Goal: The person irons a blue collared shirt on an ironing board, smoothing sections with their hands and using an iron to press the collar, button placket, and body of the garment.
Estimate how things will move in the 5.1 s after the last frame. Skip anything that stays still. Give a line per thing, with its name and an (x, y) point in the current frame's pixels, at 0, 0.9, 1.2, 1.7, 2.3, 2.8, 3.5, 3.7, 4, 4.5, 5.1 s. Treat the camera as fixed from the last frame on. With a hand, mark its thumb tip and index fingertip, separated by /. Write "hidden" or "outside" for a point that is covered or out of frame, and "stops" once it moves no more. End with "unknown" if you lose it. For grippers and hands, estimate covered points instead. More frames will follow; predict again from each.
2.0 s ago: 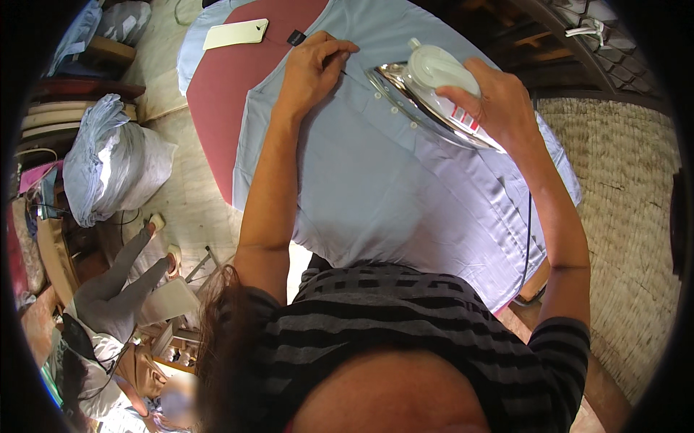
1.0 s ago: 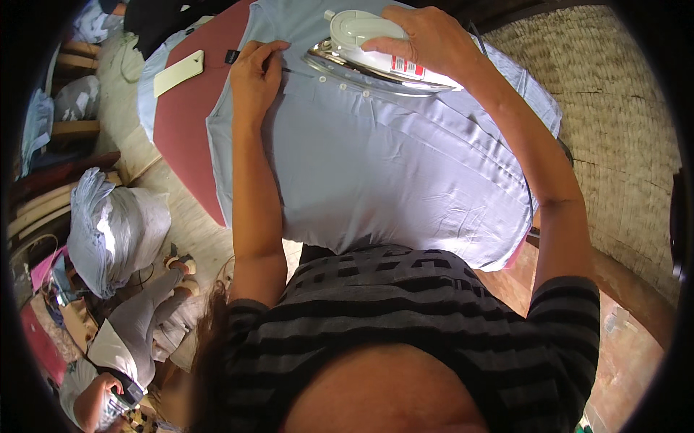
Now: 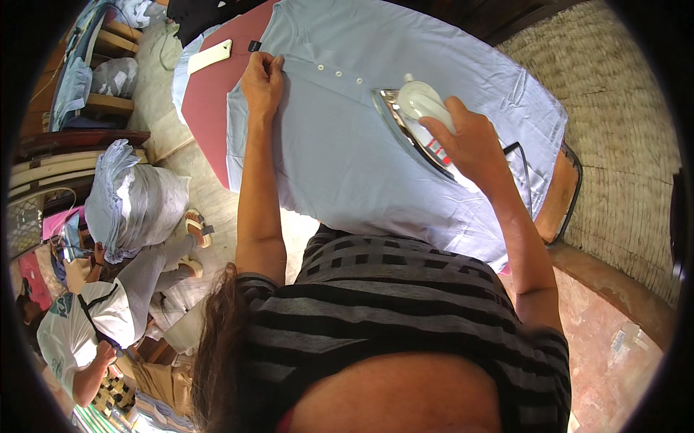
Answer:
white clothes iron: (427, 128) (409, 140) (384, 140) (387, 145) (384, 137) (377, 131) (398, 146) (359, 125) (348, 117) (336, 107) (335, 112)
left hand: (281, 59)/(272, 63) (284, 63)/(293, 58) (288, 69)/(297, 62) (300, 77)/(312, 71) (317, 85)/(317, 82) (316, 77)/(318, 71) (309, 95)/(329, 90) (302, 93)/(317, 84) (293, 81)/(298, 71) (292, 61)/(287, 59) (292, 62)/(286, 59)
right hand: (422, 121)/(445, 120) (413, 134)/(431, 136) (385, 130)/(408, 132) (388, 137)/(410, 133) (385, 124)/(410, 136) (376, 124)/(398, 128) (410, 138)/(423, 146) (374, 117)/(389, 121) (351, 114)/(369, 117) (343, 107)/(363, 110) (340, 103)/(360, 107)

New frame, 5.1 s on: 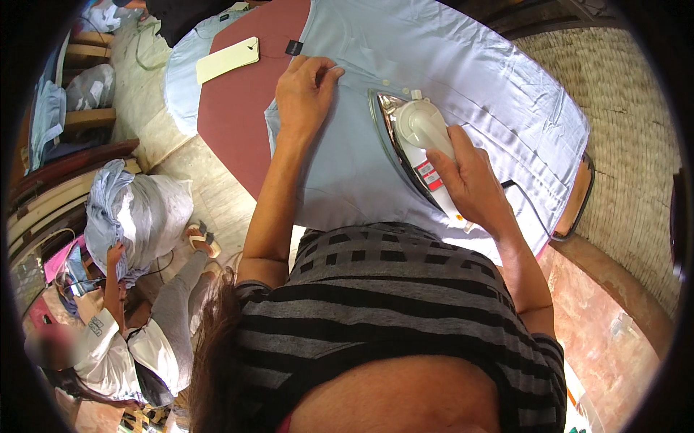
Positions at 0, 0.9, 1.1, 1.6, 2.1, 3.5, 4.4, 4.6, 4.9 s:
white clothes iron: (418, 152) (378, 142) (383, 143) (364, 143) (321, 135) (296, 153) (360, 158) (418, 172) (397, 155)
left hand: (339, 69)/(330, 65) (277, 105)/(264, 94) (271, 98)/(266, 93) (278, 93)/(269, 91) (289, 173)/(279, 182) (288, 176)/(282, 190) (284, 166)/(275, 176) (280, 126)/(266, 133) (275, 105)/(264, 113)
right hand: (428, 147)/(440, 145) (369, 136)/(381, 120) (371, 136)/(381, 119) (353, 131)/(368, 116) (309, 124)/(320, 106) (271, 144)/(288, 124) (349, 149)/(362, 131) (419, 157)/(428, 148) (401, 144)/(416, 137)

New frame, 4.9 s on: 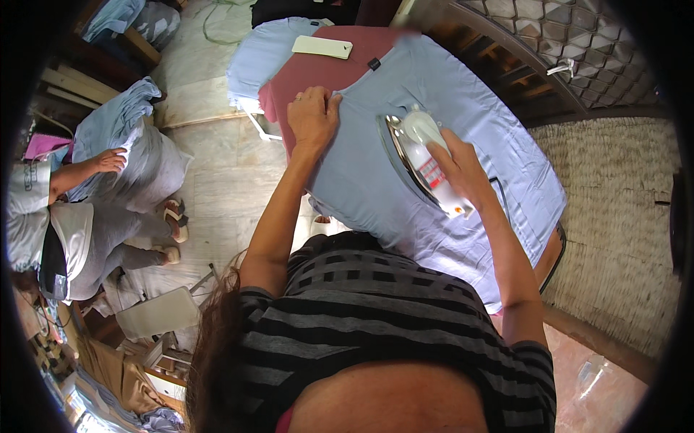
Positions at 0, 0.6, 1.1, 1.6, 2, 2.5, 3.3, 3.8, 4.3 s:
white clothes iron: (423, 158) (407, 146) (392, 131) (361, 112) (358, 138) (408, 160) (474, 205) (508, 181) (482, 128)
left hand: (340, 95)/(327, 98) (335, 94)/(329, 91) (328, 123)/(318, 124) (326, 148)/(316, 141) (311, 158)/(305, 151) (328, 125)/(336, 109) (393, 126)/(386, 106) (398, 77)/(384, 74) (397, 80)/(385, 79)
right hand: (431, 146)/(439, 151) (415, 133)/(424, 138) (395, 116)/(407, 119) (361, 94)/(377, 96) (357, 124)/(363, 121) (407, 154)/(411, 146) (481, 196)/(481, 197) (512, 171)/(515, 171) (481, 115)/(487, 115)

